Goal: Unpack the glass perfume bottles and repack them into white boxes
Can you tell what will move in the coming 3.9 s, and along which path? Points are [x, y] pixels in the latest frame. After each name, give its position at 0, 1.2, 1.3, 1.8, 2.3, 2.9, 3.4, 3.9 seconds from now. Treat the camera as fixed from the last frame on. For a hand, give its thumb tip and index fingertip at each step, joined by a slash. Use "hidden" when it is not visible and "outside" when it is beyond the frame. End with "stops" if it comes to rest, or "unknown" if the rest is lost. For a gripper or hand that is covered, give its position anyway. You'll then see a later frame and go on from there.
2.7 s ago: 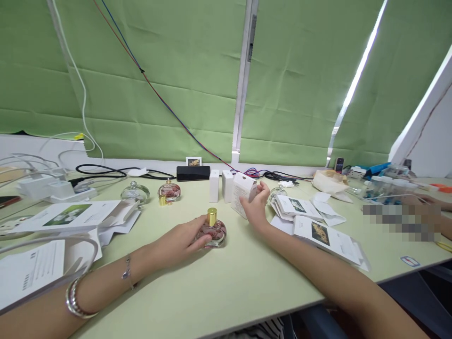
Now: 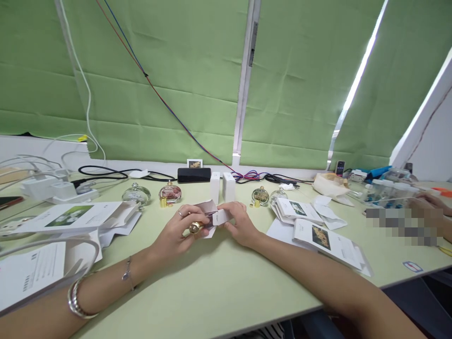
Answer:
pink glass perfume bottle with gold cap: [203, 222] [212, 208] [213, 208] [213, 207] [212, 207] [212, 217] [212, 220] [210, 217]
white cardboard perfume box: [214, 217] [212, 222] [212, 222] [212, 222] [212, 222] [212, 219] [210, 218] [205, 226]
left hand: [204, 226]/[207, 224] [200, 223]/[209, 211] [199, 222]/[208, 210] [198, 220]/[207, 209] [198, 221]/[201, 214] [191, 223]/[192, 230] [202, 229]/[208, 223] [204, 224]/[199, 222]
right hand: [220, 223]/[216, 212] [222, 222]/[228, 200] [221, 223]/[225, 199] [220, 223]/[232, 210] [219, 223]/[229, 204] [225, 225]/[227, 220] [224, 228]/[215, 226] [213, 237]/[198, 235]

